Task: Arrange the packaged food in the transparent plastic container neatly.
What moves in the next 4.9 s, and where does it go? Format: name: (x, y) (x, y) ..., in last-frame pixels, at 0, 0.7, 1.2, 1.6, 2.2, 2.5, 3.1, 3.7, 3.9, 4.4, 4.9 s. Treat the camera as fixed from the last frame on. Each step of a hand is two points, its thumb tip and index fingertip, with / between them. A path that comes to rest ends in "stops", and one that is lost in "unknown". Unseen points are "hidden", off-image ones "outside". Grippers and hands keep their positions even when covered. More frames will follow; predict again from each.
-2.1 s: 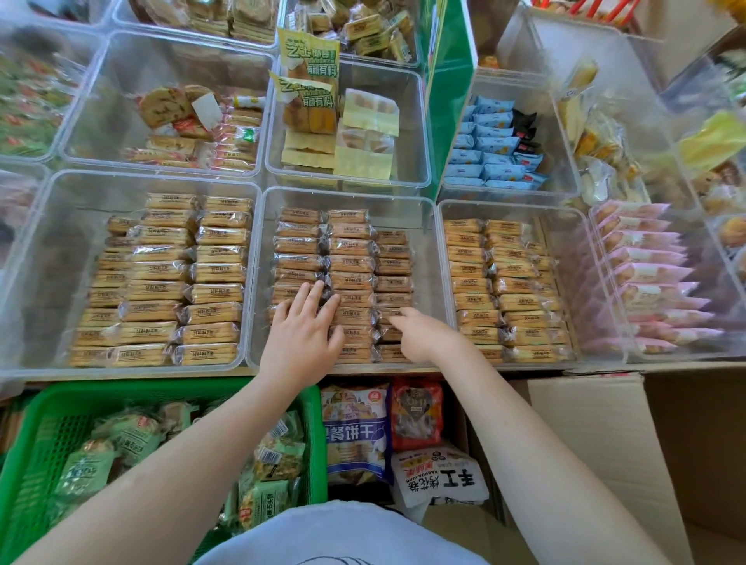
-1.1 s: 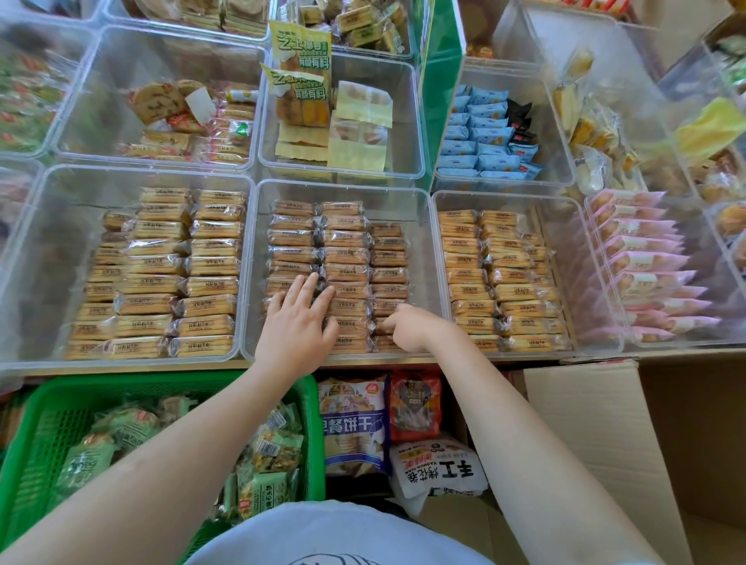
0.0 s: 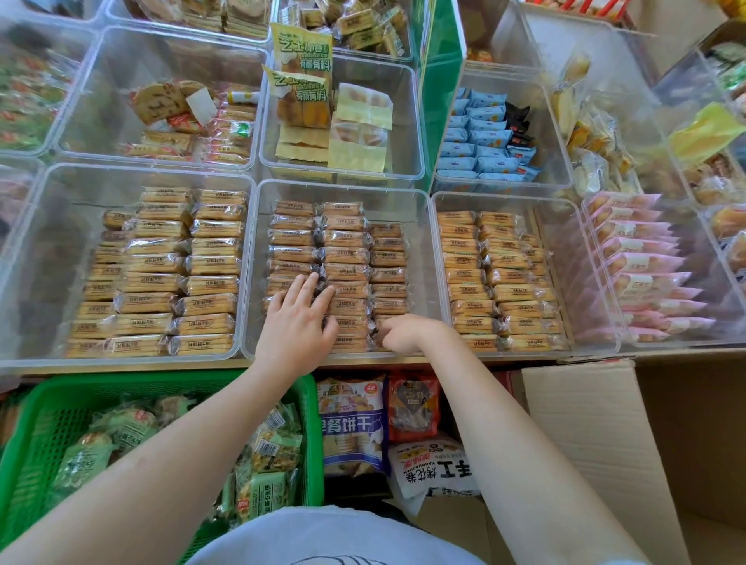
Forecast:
left hand: (333, 310)/(329, 280) (332, 310)/(329, 281) (332, 309)/(329, 280) (332, 306)/(328, 279) (334, 308)/(329, 279) (353, 354)/(345, 336) (464, 297)/(445, 257) (462, 293)/(446, 253) stops
right hand: (394, 335)/(385, 333) (391, 322)/(383, 284) (388, 307)/(378, 267) (378, 279)/(377, 246) (345, 335)/(372, 336) (377, 360)/(395, 354) (460, 280)/(471, 244) (449, 240)/(456, 211) (448, 239)/(454, 210) (447, 246)/(450, 217) (451, 270)/(450, 236)

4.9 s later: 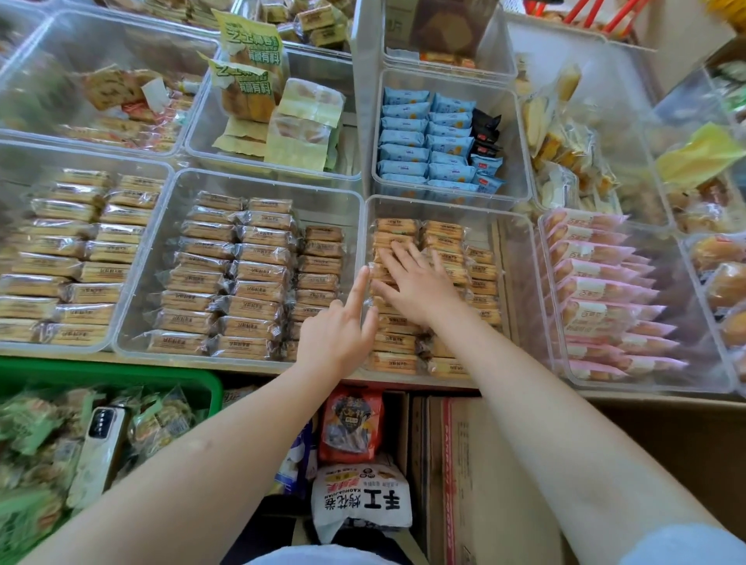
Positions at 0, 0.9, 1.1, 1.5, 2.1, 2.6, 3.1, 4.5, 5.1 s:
left hand: (375, 302)/(363, 260) (380, 313)/(361, 308) (376, 310)/(364, 318) (363, 314)/(364, 289) (372, 336)/(363, 313) (381, 335)/(377, 315) (371, 335)/(363, 307) (390, 342)/(384, 292) (388, 340)/(377, 297)
right hand: (373, 279)/(383, 243) (416, 323)/(426, 315) (417, 326)/(422, 320) (409, 322)/(412, 320) (416, 342)/(421, 337) (411, 341)/(407, 338) (417, 343)/(416, 342) (403, 329)/(409, 301) (401, 326)/(414, 300)

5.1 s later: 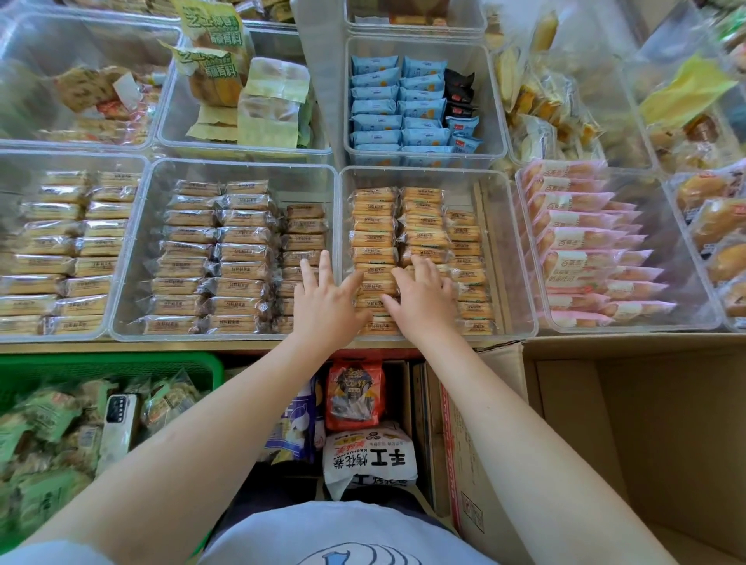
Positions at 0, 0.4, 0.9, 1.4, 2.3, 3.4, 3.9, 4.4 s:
left hand: (372, 307)/(359, 267) (371, 302)/(357, 269) (364, 298)/(355, 262) (396, 266)/(393, 239) (404, 241)/(405, 206) (414, 286)/(413, 250) (411, 291)/(405, 264) (412, 293)/(416, 263)
right hand: (384, 292)/(396, 267) (388, 284)/(403, 260) (390, 284)/(393, 265) (422, 234)/(447, 238) (418, 197)/(434, 214) (432, 252)/(445, 264) (433, 267)/(453, 273) (428, 283)/(451, 287)

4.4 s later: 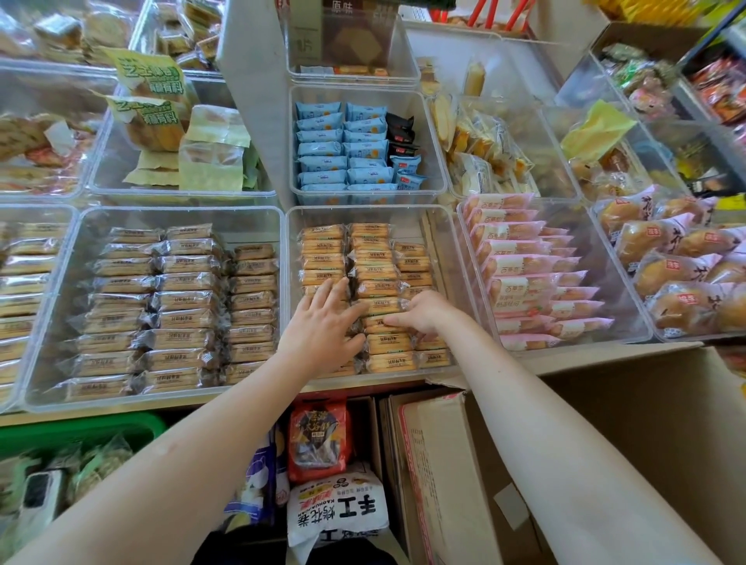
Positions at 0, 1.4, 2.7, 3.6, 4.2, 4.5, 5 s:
left hand: (365, 330)/(367, 298) (395, 347)/(395, 317) (397, 303)/(384, 268) (413, 313)/(395, 269) (409, 309)/(394, 269) (407, 315)/(396, 276) (419, 341)/(414, 314)
right hand: (381, 317)/(405, 319) (437, 313)/(427, 300) (420, 276)/(401, 249) (419, 294)/(400, 252) (427, 278)/(408, 264) (441, 324)/(409, 305) (449, 331)/(410, 311)

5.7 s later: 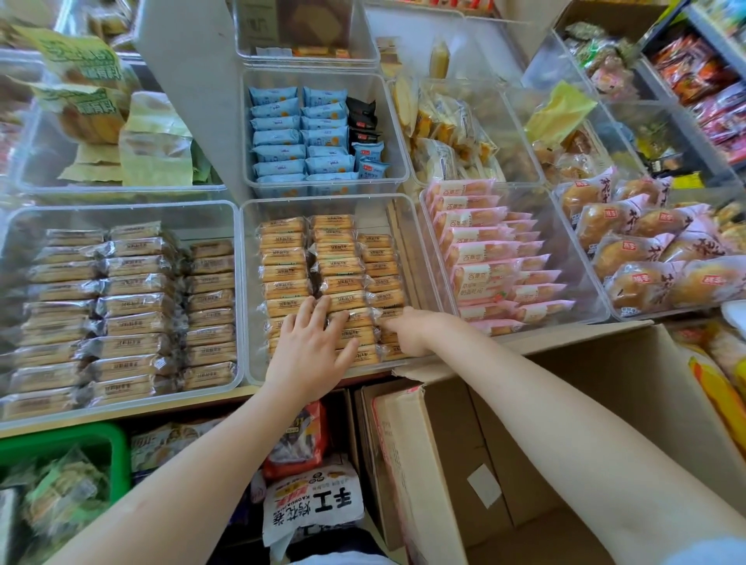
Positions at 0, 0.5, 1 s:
right hand: (416, 335)/(382, 314) (381, 338)/(387, 330) (364, 366)/(384, 338)

